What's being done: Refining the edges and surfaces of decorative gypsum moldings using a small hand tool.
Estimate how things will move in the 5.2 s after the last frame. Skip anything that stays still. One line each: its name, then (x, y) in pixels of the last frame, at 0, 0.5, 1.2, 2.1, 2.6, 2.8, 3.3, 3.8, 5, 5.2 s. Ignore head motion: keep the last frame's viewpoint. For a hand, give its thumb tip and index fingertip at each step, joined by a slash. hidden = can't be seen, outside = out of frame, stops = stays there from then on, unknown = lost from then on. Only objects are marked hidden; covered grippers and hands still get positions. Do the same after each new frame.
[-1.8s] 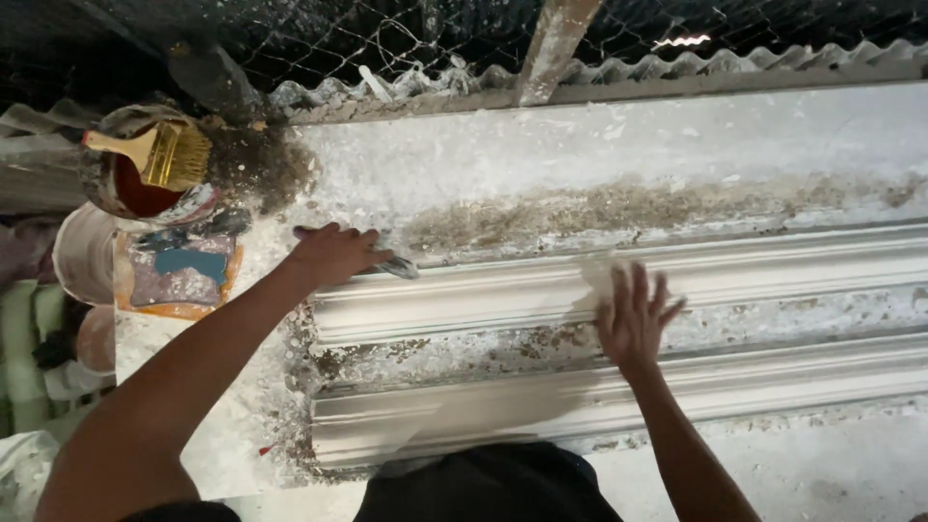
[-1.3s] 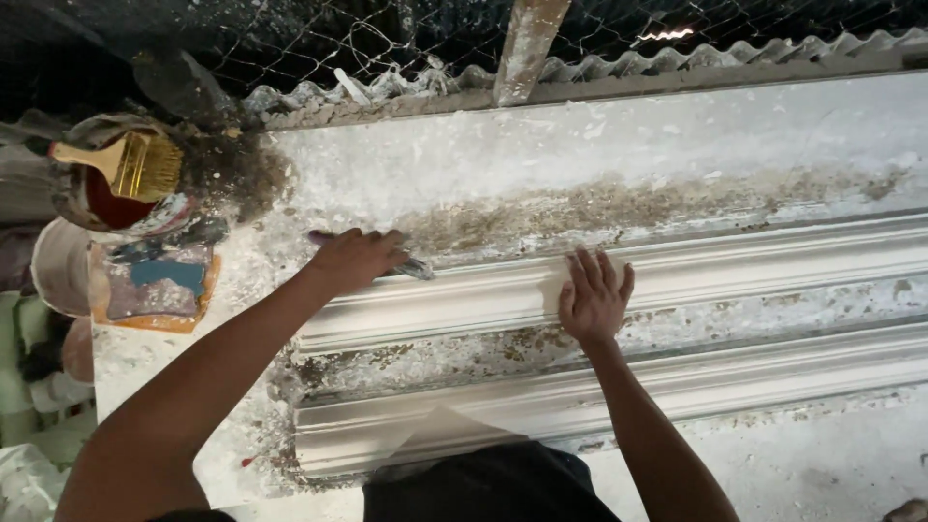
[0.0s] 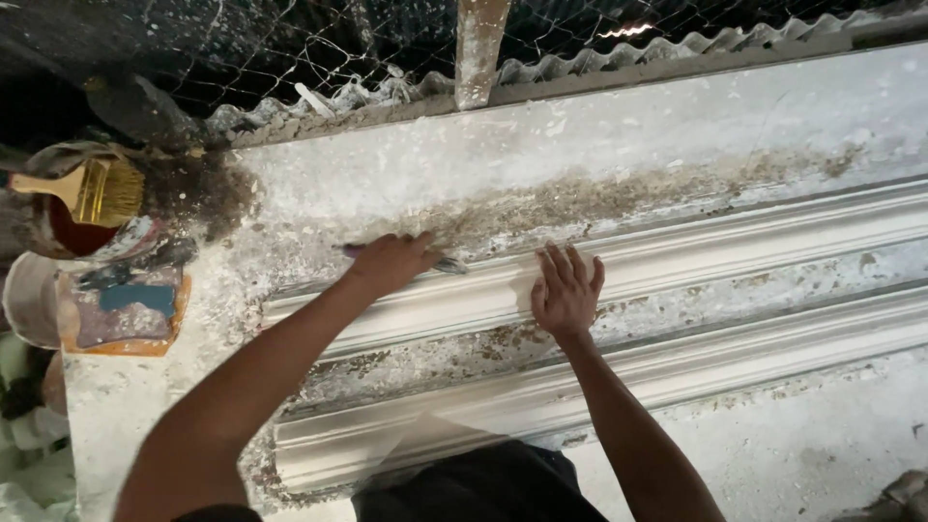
small metal scraper with dark handle: (410, 260) (421, 258) (444, 255) (552, 239) (608, 237) (569, 240) (622, 232) (663, 228) (696, 226) (735, 219)
left hand: (425, 269)/(433, 258) (436, 269)/(442, 260) (452, 264)/(461, 259) (561, 245)/(573, 245) (612, 242)/(626, 240) (618, 241)/(578, 229) (641, 244)/(636, 233) (696, 240)/(685, 223) (717, 237)/(706, 230) (768, 226)/(758, 214)
right hand: (540, 279)/(538, 250) (541, 280)/(539, 250) (548, 280)/(551, 249) (686, 260)/(683, 234) (680, 265)/(683, 238) (711, 260)/(716, 227) (743, 256)/(744, 229) (766, 255)/(774, 228) (794, 254)/(805, 230) (799, 256)/(808, 232)

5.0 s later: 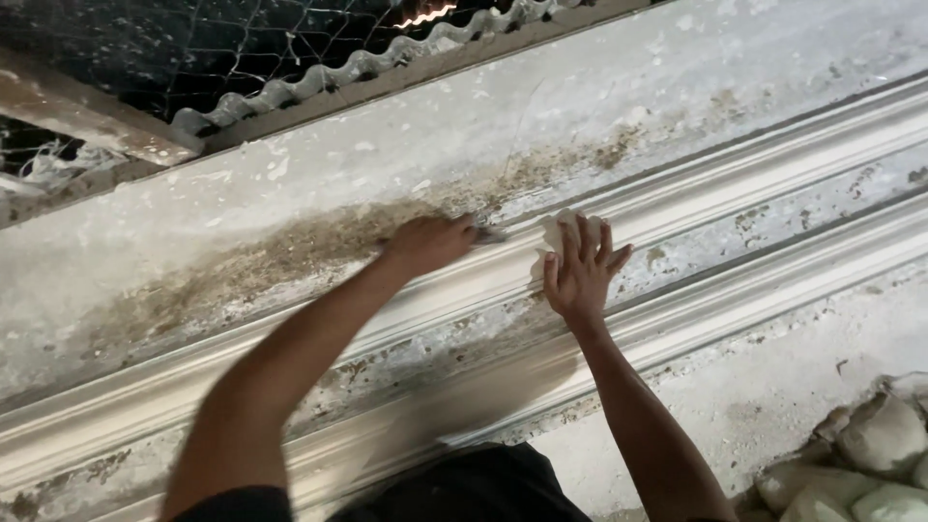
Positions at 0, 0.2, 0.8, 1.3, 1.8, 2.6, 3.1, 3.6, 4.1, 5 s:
small metal scraper with dark handle: (447, 239) (490, 222) (321, 289) (485, 226) (491, 231) (509, 220) (593, 194) (429, 257) (512, 220) (651, 164)
left hand: (469, 249)/(463, 240) (522, 224)/(516, 210) (339, 294)/(340, 277) (494, 235)/(498, 227) (522, 234)/(519, 226) (531, 229)/(530, 214) (610, 196)/(611, 193) (474, 238)/(426, 234) (529, 230)/(520, 221) (668, 168)/(661, 154)
right hand: (549, 252)/(560, 221) (552, 254)/(562, 223) (546, 255)/(557, 224) (540, 257)/(560, 220) (618, 254)/(617, 218) (727, 184)/(731, 162) (739, 182)/(740, 158) (736, 182)/(738, 160) (736, 179)/(737, 155) (723, 183)/(740, 150)

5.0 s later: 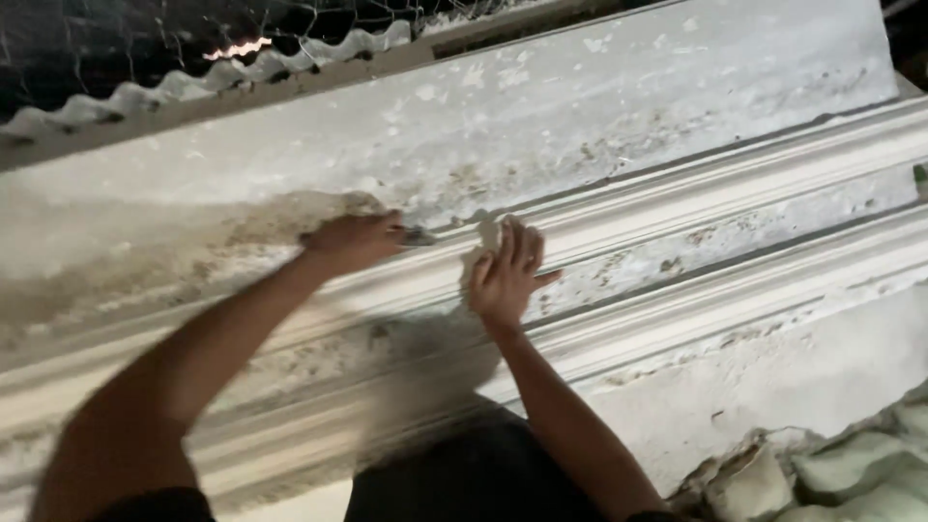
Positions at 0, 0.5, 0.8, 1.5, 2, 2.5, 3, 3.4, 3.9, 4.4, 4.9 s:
small metal scraper with dark handle: (373, 238) (466, 219) (408, 248) (494, 223) (532, 218) (458, 357) (461, 372) (540, 385) (602, 350) (548, 349) (439, 301)
left hand: (387, 245)/(392, 227) (498, 230)/(491, 207) (434, 261)/(427, 241) (517, 234)/(520, 221) (562, 215)/(562, 207) (469, 364)/(459, 352) (471, 381)/(463, 369) (550, 395)/(544, 391) (615, 360)/(604, 355) (560, 359)/(548, 352) (446, 297)/(437, 287)
right hand: (485, 257)/(503, 223) (536, 292)/(530, 243) (678, 220)/(698, 188) (679, 208)/(690, 179) (680, 225)/(681, 208) (632, 259)/(646, 248) (636, 254)/(638, 254) (614, 257)/(609, 249) (628, 232)/(617, 237) (624, 182)/(599, 174) (623, 223)/(623, 202)

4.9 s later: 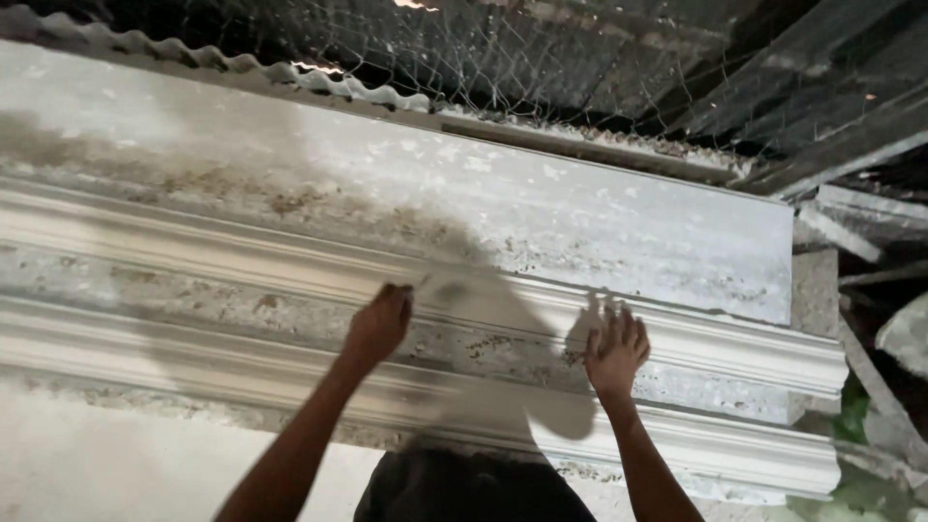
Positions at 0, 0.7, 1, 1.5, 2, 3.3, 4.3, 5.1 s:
small metal scraper with dark handle: (403, 302) (448, 271) (515, 286) (581, 306) (597, 309) (743, 355) (745, 326) outside
left hand: (411, 302)/(409, 290) (462, 290)/(476, 280) (533, 311)/(536, 289) (599, 328)/(606, 308) (608, 329)/(615, 316) (761, 374)/(752, 362) (720, 322)/(718, 318) outside
right hand: (594, 327)/(603, 310) (653, 358)/(668, 342) (690, 367)/(712, 357) (712, 382)/(735, 377) (720, 385)/(745, 378) (775, 432)/(827, 432) (781, 438)/(838, 439) unknown

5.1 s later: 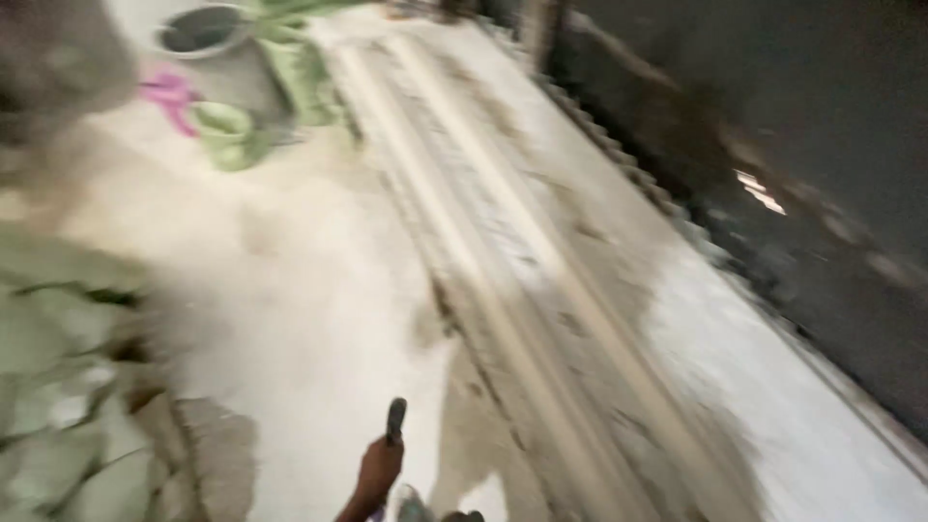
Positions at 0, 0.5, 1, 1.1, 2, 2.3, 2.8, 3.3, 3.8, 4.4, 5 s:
small metal scraper with dark handle: (394, 426) (293, 338) (276, 214) (284, 187) (338, 30) (333, 31) outside (383, 8) outside stops
left hand: (398, 440)/(399, 454) (307, 344)/(314, 352) (292, 222)/(288, 230) (299, 196)/(295, 203) (342, 30)/(337, 41) (337, 27)/(336, 40) outside/(367, 2) (384, 14)/(383, 10) (386, 8)/(382, 0) stops

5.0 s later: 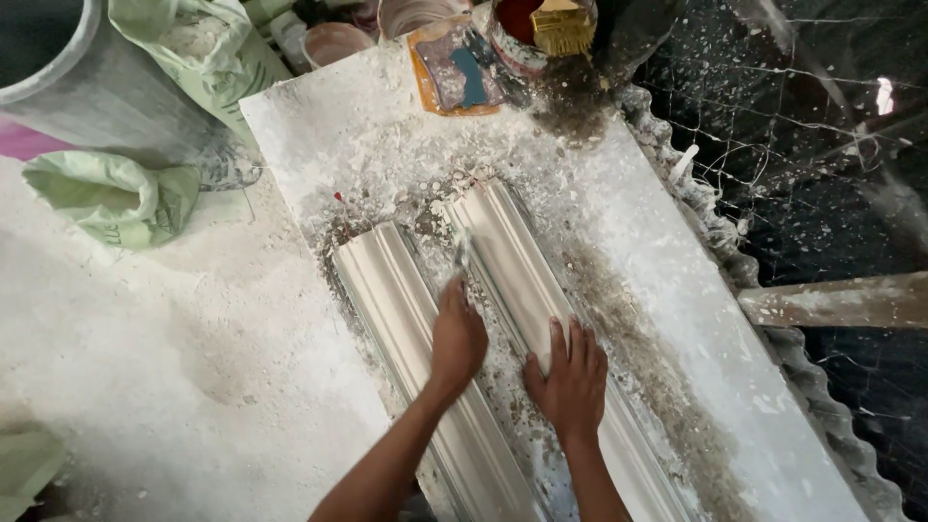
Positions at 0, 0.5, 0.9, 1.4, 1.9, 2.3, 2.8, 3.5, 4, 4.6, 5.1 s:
small metal scraper with dark handle: (461, 270) (453, 250) (459, 273) (474, 315) (456, 277) (425, 249) (421, 384) (419, 306) (395, 238) (400, 235) (415, 269)
left hand: (468, 311)/(461, 274) (455, 294)/(450, 253) (460, 306)/(464, 277) (478, 366)/(471, 327) (458, 320)/(454, 281) (436, 272)/(427, 240) (396, 415)/(418, 390) (384, 326)/(409, 300) (368, 238)/(394, 230) (372, 224)/(391, 219) (394, 268)/(412, 263)
right hand: (532, 354)/(558, 321) (534, 362)/(562, 329) (535, 367)/(562, 332) (533, 368)/(560, 334) (535, 368)/(562, 334) (528, 370)/(554, 335) (535, 366)/(563, 330) (518, 395)/(554, 371) (494, 441)/(527, 438) (490, 444)/(524, 438) (486, 443)/(523, 440)

